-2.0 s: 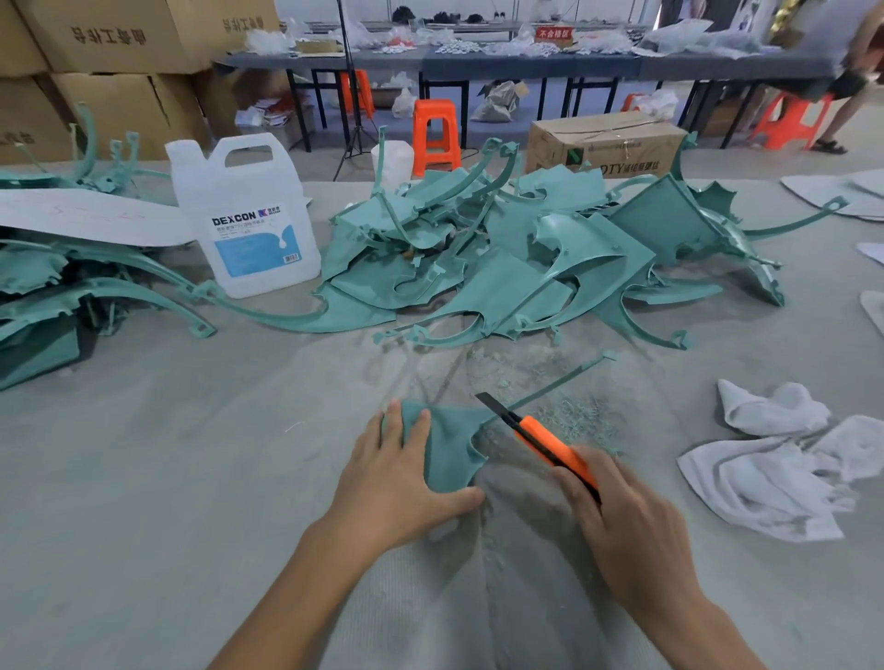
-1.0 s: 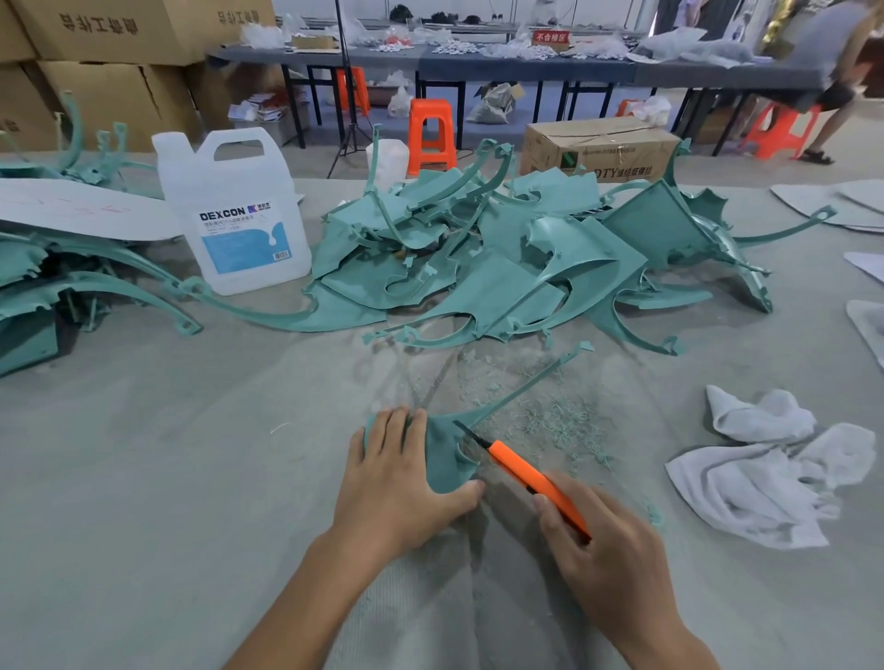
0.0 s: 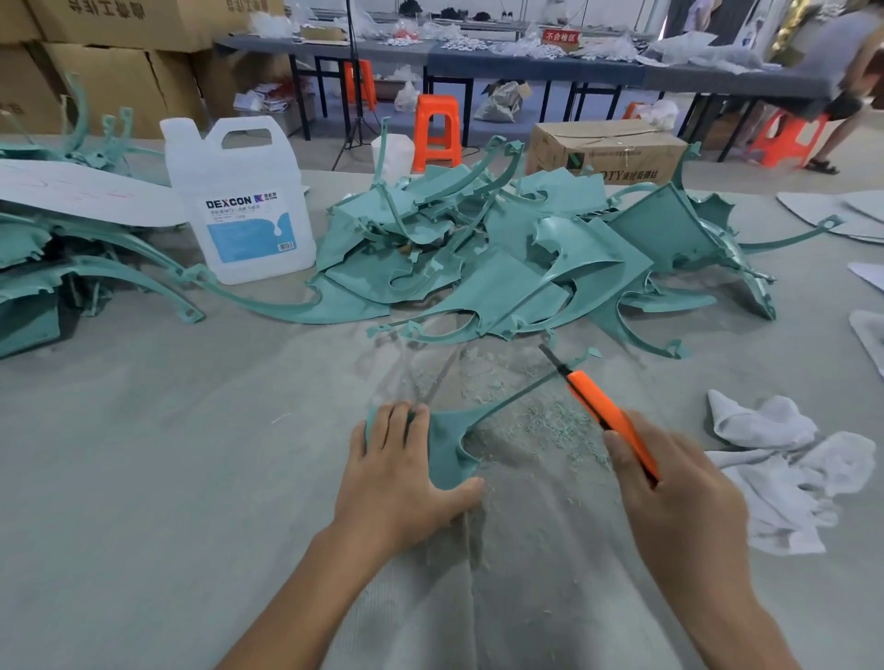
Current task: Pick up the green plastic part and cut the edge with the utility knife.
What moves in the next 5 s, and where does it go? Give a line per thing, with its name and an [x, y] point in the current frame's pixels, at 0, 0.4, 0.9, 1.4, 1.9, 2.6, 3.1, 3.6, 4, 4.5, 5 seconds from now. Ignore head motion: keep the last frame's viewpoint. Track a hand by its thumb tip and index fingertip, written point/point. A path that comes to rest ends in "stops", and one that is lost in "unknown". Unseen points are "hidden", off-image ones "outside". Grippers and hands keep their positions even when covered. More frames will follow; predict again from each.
green plastic part with curved arm: [445, 442] [442, 446] [250, 479] [258, 396] [269, 370] [262, 376] [264, 377] [261, 400] [314, 392] [336, 401] [406, 457]
orange utility knife: [605, 410] [611, 424] [580, 427] [557, 436] [506, 448] [508, 445] [506, 444] [518, 447] [557, 428] [557, 426] [579, 423]
left hand: [479, 476]/[421, 398] [475, 477]/[416, 402] [396, 420]/[395, 392] [422, 406]/[412, 425] [420, 414]/[409, 420] [424, 407]/[415, 414] [424, 407]/[415, 416] [424, 403]/[411, 424] [450, 372]/[454, 345] [272, 439]/[303, 392] [405, 549]/[386, 423]
right hand: [619, 437]/[621, 414] [627, 453]/[625, 434] [597, 464]/[590, 444] [560, 467]/[561, 448] [512, 472]/[514, 438] [515, 467]/[518, 458] [510, 465]/[518, 453] [522, 466]/[524, 456] [562, 463]/[550, 464] [564, 458]/[550, 463] [588, 458]/[575, 448]

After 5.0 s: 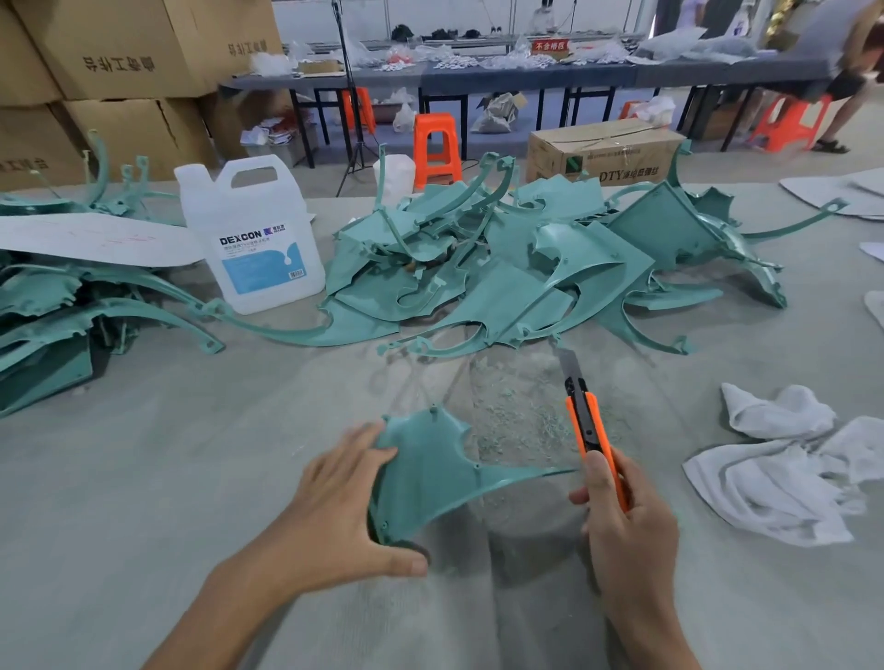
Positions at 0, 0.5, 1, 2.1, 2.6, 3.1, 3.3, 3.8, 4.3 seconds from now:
green plastic part with curved arm: [421, 470] [439, 436] [438, 450] [448, 414] [448, 433] [444, 417] [439, 421] [433, 401] [432, 408]
orange utility knife: [588, 426] [611, 426] [499, 451] [635, 428] [566, 413] [610, 405] [499, 428] [567, 412] [486, 409]
left hand: [425, 559]/[400, 438] [427, 459]/[427, 427] [442, 453]/[453, 437] [427, 446]/[421, 453] [428, 453]/[437, 423] [424, 444]/[429, 417] [425, 442]/[429, 425] [418, 435]/[413, 478] [414, 436]/[395, 432]
right hand: [599, 459]/[586, 451] [613, 457]/[611, 442] [520, 488]/[502, 454] [649, 450]/[637, 459] [575, 437]/[563, 428] [617, 429]/[610, 430] [515, 465]/[498, 434] [575, 428]/[567, 407] [500, 437]/[495, 400]

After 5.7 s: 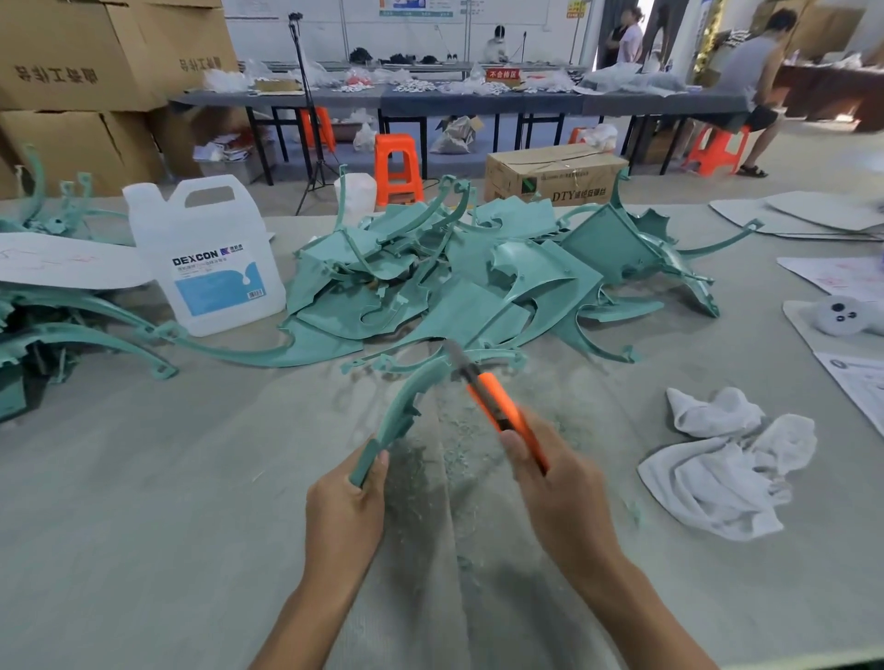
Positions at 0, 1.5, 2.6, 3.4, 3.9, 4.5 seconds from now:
green plastic part with curved arm: [398, 417] [402, 418] [354, 384] [397, 432] stops
orange utility knife: [497, 405] [527, 389] [560, 446] [500, 483] [491, 470] [482, 470]
left hand: [381, 448]/[390, 480] [380, 452]/[373, 464] [372, 330]/[365, 321] [404, 417]/[378, 394] [389, 437]/[363, 418] [391, 437]/[365, 418]
right hand: [512, 433]/[509, 406] [542, 404]/[534, 391] [568, 473]/[555, 475] [501, 494]/[483, 480] [500, 479]/[480, 464] [500, 472]/[480, 457]

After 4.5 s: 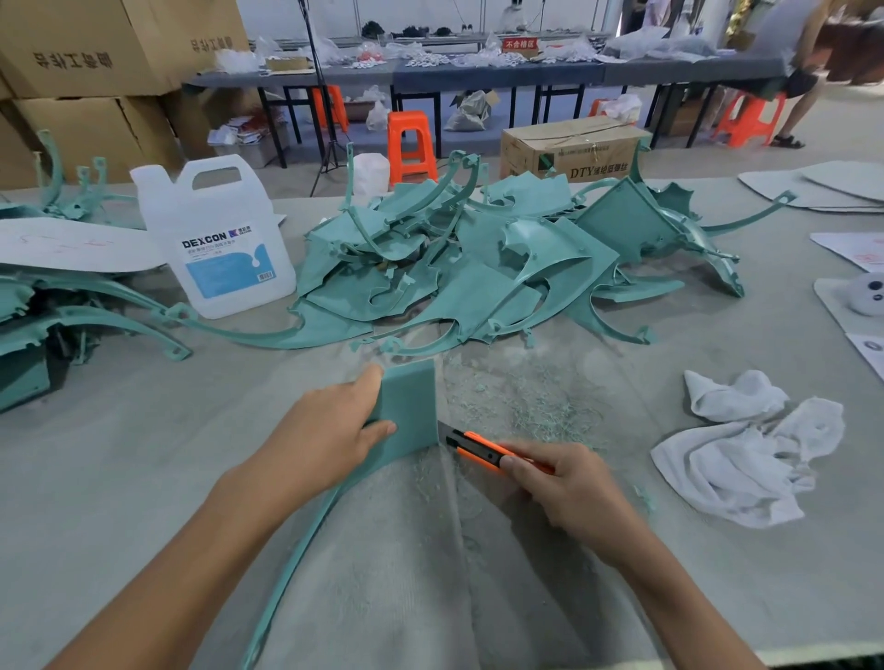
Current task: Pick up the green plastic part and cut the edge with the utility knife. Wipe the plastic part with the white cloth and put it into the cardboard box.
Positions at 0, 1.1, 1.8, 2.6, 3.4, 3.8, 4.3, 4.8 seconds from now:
green plastic part with curved arm: [403, 412] [405, 412] [398, 415] [416, 390] [405, 321] [486, 379] [467, 394] [302, 318]
orange utility knife: [483, 453] [482, 440] [549, 496] stops
white cloth: [743, 453] [743, 453] [743, 453] [435, 330] [404, 462] [426, 446] [448, 431] [464, 419]
left hand: [397, 419]/[370, 400] [400, 417]/[375, 397] [370, 418]/[372, 407] [458, 490]/[483, 394] [351, 399]/[432, 389] [479, 466]/[456, 400] [479, 528]/[498, 445] [384, 434]/[382, 362]
right hand: [507, 455]/[487, 439] [508, 438]/[489, 429] [626, 407]/[653, 382] [445, 370]/[439, 350] [472, 434]/[393, 433] unknown

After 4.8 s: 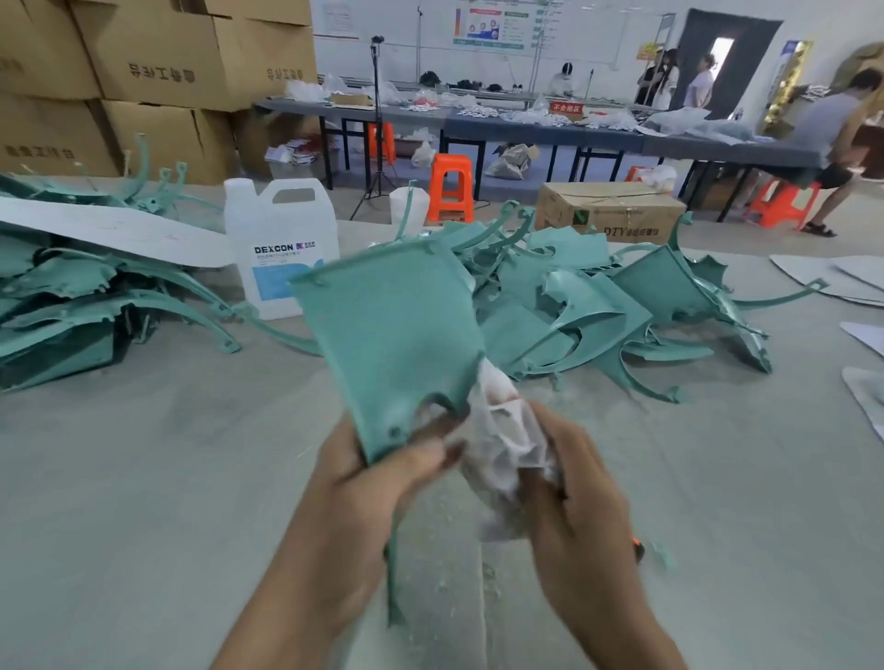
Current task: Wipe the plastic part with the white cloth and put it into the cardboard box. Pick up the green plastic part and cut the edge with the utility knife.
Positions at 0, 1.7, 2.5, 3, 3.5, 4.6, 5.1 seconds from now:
orange utility knife: [637, 546] hidden [586, 494] [589, 496] [590, 499] [629, 473] [629, 480]
white cloth: [504, 445] [777, 485] stops
green plastic part with curved arm: [511, 332] [511, 332] [529, 319] [520, 327] [522, 315] [461, 429] [450, 451]

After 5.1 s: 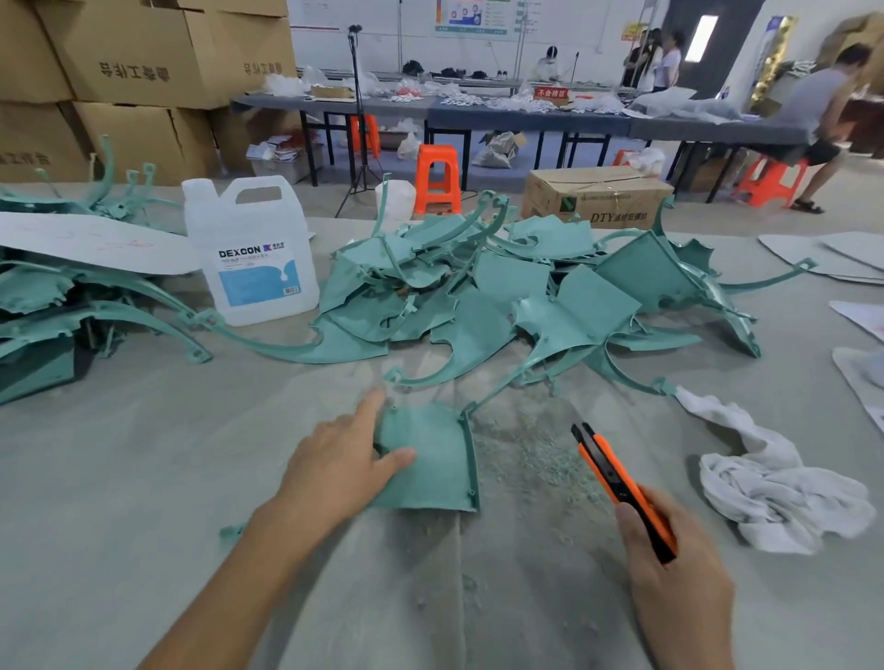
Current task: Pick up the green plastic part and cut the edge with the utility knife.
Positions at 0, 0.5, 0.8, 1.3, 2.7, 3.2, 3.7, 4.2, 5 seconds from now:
orange utility knife: [616, 481] [624, 476] [532, 501] [529, 497] [524, 464] [563, 478] [540, 492] [534, 481] [510, 480]
green plastic part with curved arm: [428, 459] [432, 441] [416, 447] [421, 445] [420, 449] [410, 449] [387, 452] [379, 485] [416, 490]
left hand: [412, 446]/[384, 400] [412, 439]/[393, 440] [398, 458]/[356, 454] [403, 456]/[368, 450] [403, 459]/[365, 458] [405, 443]/[357, 467] [407, 508]/[375, 430] [398, 440]/[370, 430] [454, 429]/[423, 419]
right hand: [616, 513]/[627, 491] [619, 517]/[641, 501] [547, 533]/[544, 503] [537, 516]/[525, 493] [535, 490]/[518, 473] [570, 499]/[553, 488] [555, 536]/[550, 502] [540, 525]/[543, 500] [524, 525]/[517, 501]

